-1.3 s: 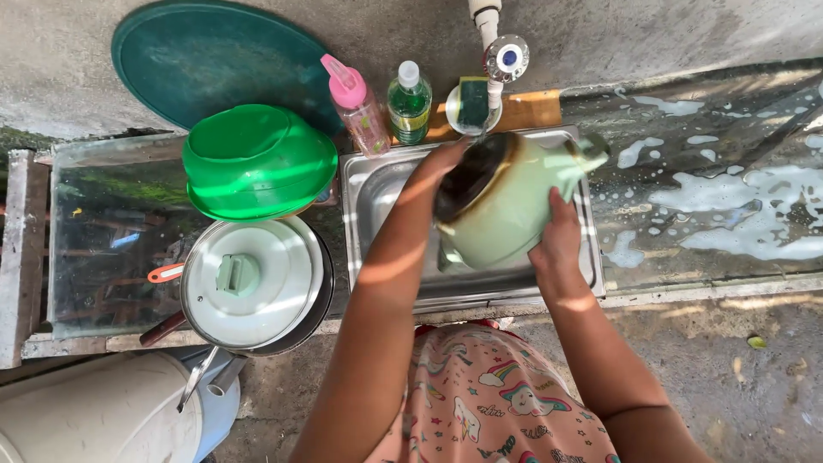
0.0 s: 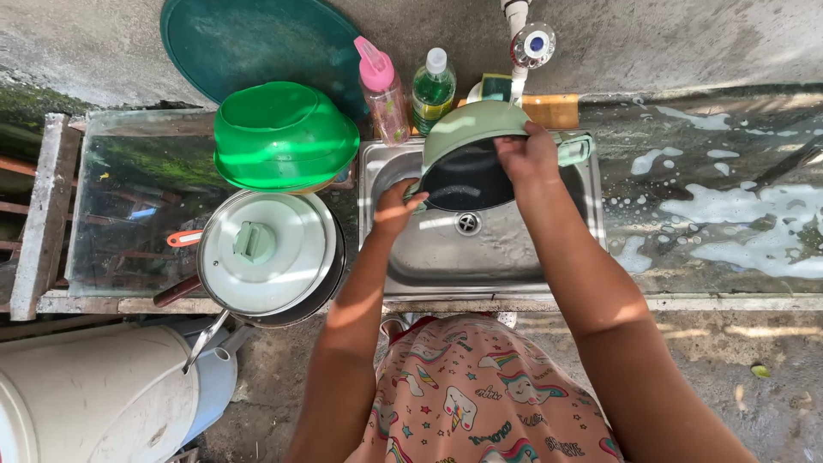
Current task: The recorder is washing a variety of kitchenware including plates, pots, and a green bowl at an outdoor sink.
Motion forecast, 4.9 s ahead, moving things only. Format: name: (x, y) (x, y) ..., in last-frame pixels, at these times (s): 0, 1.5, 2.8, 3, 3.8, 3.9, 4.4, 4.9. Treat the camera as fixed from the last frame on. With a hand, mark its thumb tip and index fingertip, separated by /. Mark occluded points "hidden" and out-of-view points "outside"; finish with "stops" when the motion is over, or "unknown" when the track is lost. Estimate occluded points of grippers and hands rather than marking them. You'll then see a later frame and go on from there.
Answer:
pale green pot with burnt bottom: (478, 154) (531, 185) (507, 194) (463, 205) (261, 278) (261, 273) (258, 260) (234, 269)
clear faucet knob with blue center: (535, 45) (537, 6) (505, 68) stops
left hand: (430, 194)/(420, 180) (562, 40)/(542, 7) (407, 192)/(411, 205) (363, 221)/(379, 229) (159, 303)/(182, 314) (163, 297)/(183, 310) (162, 283)/(176, 292) (169, 286)/(156, 295)
right hand: (530, 122)/(517, 114) (611, 188)/(578, 172) (575, 204)/(548, 187) (515, 202)/(482, 189) (319, 274)/(314, 281) (314, 268)/(314, 279) (305, 253)/(316, 270) (332, 154)/(325, 173)

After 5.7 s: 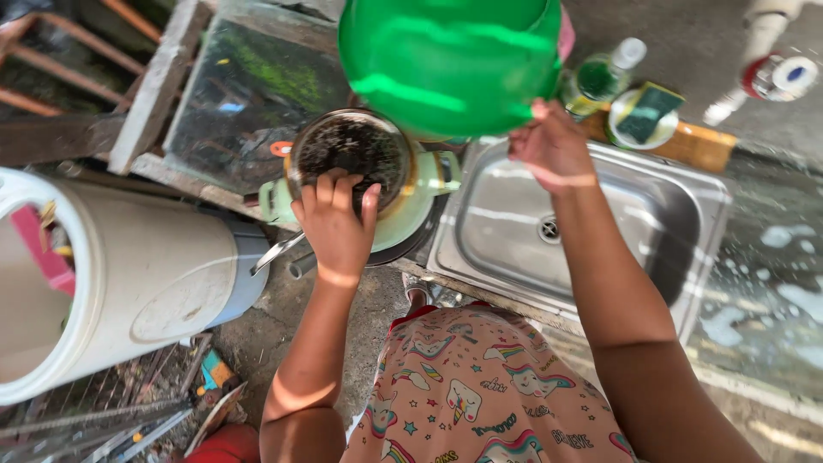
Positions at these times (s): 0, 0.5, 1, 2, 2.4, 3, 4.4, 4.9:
green plastic bowl: (450, 58) (594, 228) (573, 232) stops
left hand: (378, 187)/(360, 182) (531, 208)/(521, 202) (754, 106)/(802, 62) (587, 165)/(609, 176) (565, 197)/(567, 199) (508, 242)/(504, 242) (544, 222)/(539, 224) (627, 171)/(621, 173)
right hand: (544, 106)/(536, 106) (587, 285)/(579, 277) (576, 241)/(577, 232) (634, 197)/(625, 189) (618, 219)/(616, 223) (607, 277)/(614, 271) (626, 153)/(615, 180) (640, 186)/(643, 184)

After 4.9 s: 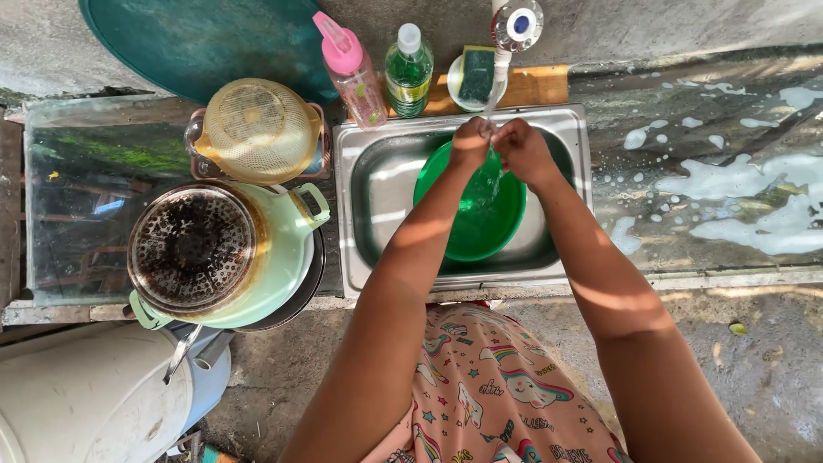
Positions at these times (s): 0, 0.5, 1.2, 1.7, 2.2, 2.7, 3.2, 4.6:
clear bottle with pink cap: (352, 75) (363, 72) (477, 187) (448, 165) (338, 73) (338, 65) (339, 73) (339, 73)
left hand: (490, 127)/(488, 130) (401, 91)/(326, 80) (495, 182)/(475, 154) (464, 177)/(439, 139) (368, 86)/(310, 54) (371, 95)/(322, 61) (373, 124)/(319, 101) (429, 163)/(448, 154)
right hand: (494, 142)/(496, 140) (488, 135)/(487, 127) (500, 118)/(486, 119) (505, 108)/(498, 103) (480, 123)/(463, 129) (480, 127)/(467, 129) (482, 90)/(477, 97) (483, 163)/(463, 156)

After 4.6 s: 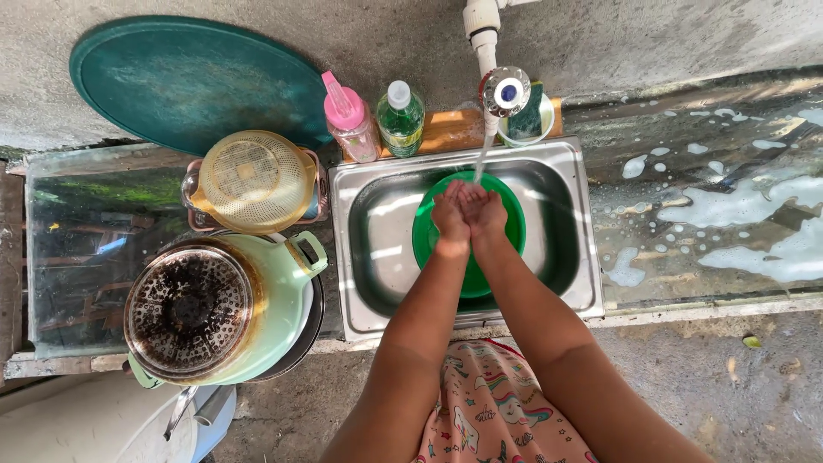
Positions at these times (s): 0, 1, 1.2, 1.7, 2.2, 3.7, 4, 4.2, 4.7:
small white cup with sponge: (527, 118) (508, 123) (467, 116) (458, 131) stops
left hand: (437, 189)/(456, 179) (451, 174)/(472, 169) (442, 182)/(464, 174) (433, 191)/(454, 179) (472, 135)/(482, 131) (426, 197)/(453, 186) (430, 192)/(453, 181) (472, 165)/(497, 152) (447, 185)/(470, 178)
right hand: (493, 188)/(472, 182) (512, 144)/(519, 138) (486, 141)/(481, 140) (492, 190)/(472, 186) (525, 147)/(507, 134) (497, 186)/(471, 186) (489, 191)/(471, 185) (543, 176)/(532, 160) (520, 213)/(551, 179)

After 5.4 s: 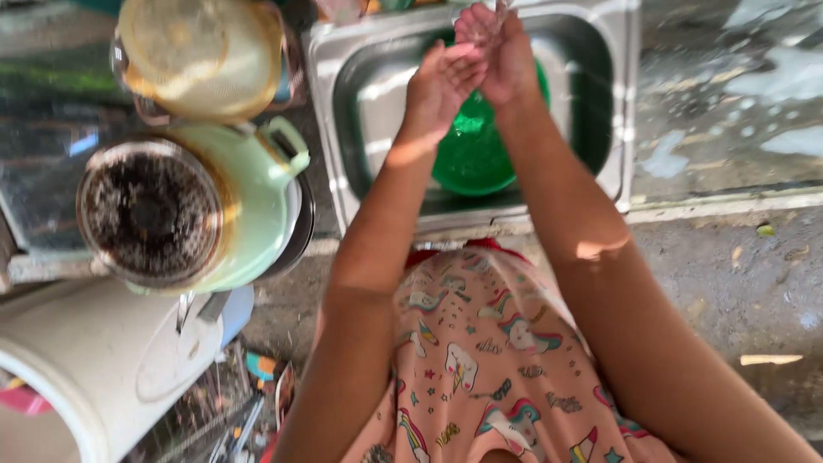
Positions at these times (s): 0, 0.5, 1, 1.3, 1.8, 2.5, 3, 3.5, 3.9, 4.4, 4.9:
left hand: (434, 47)/(466, 51) (394, 206)/(380, 202) (408, 177)/(395, 184) (403, 164)/(394, 163) outside (440, 32)/(439, 20) (504, 131)/(517, 144) (504, 101)/(513, 96) (422, 121)/(438, 121) (484, 68)/(487, 65) (435, 138)/(440, 136)
right hand: (506, 10)/(476, 18) (400, 177)/(390, 193) (534, 178)/(550, 131) (516, 207)/(558, 165) (523, 104)/(539, 78) (604, 124)/(599, 119) (532, 232)/(561, 197) (564, 111)/(598, 56) (562, 180)/(594, 141) (554, 48)/(554, 8) (531, 54)/(527, 53)

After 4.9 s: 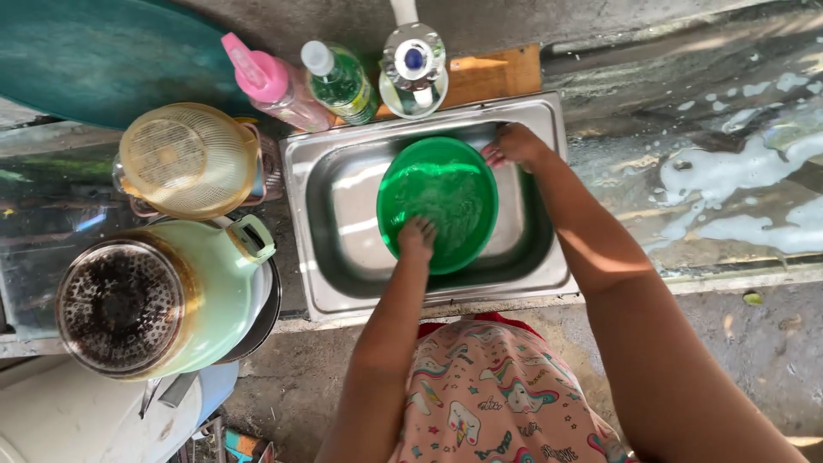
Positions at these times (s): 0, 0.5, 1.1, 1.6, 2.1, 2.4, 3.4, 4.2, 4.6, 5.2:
green plastic bowl: (437, 206) (437, 206) (430, 182) (460, 190) stops
left hand: (415, 214)/(421, 211) (438, 156)/(452, 149) (387, 191)/(374, 186) (399, 186)/(385, 168) (373, 155)/(360, 127) (373, 149)/(355, 120) (335, 160)/(325, 133) (366, 261)/(334, 244) (393, 280)/(365, 271) (408, 256)/(390, 272)
right hand: (494, 145)/(492, 143) (496, 132)/(497, 123) (473, 120)/(477, 122) (477, 170)/(468, 176) (422, 121)/(406, 123) (494, 151)/(480, 152) (363, 188)/(337, 182) (461, 168)/(454, 172) (468, 170)/(466, 180) (426, 196)/(421, 201)

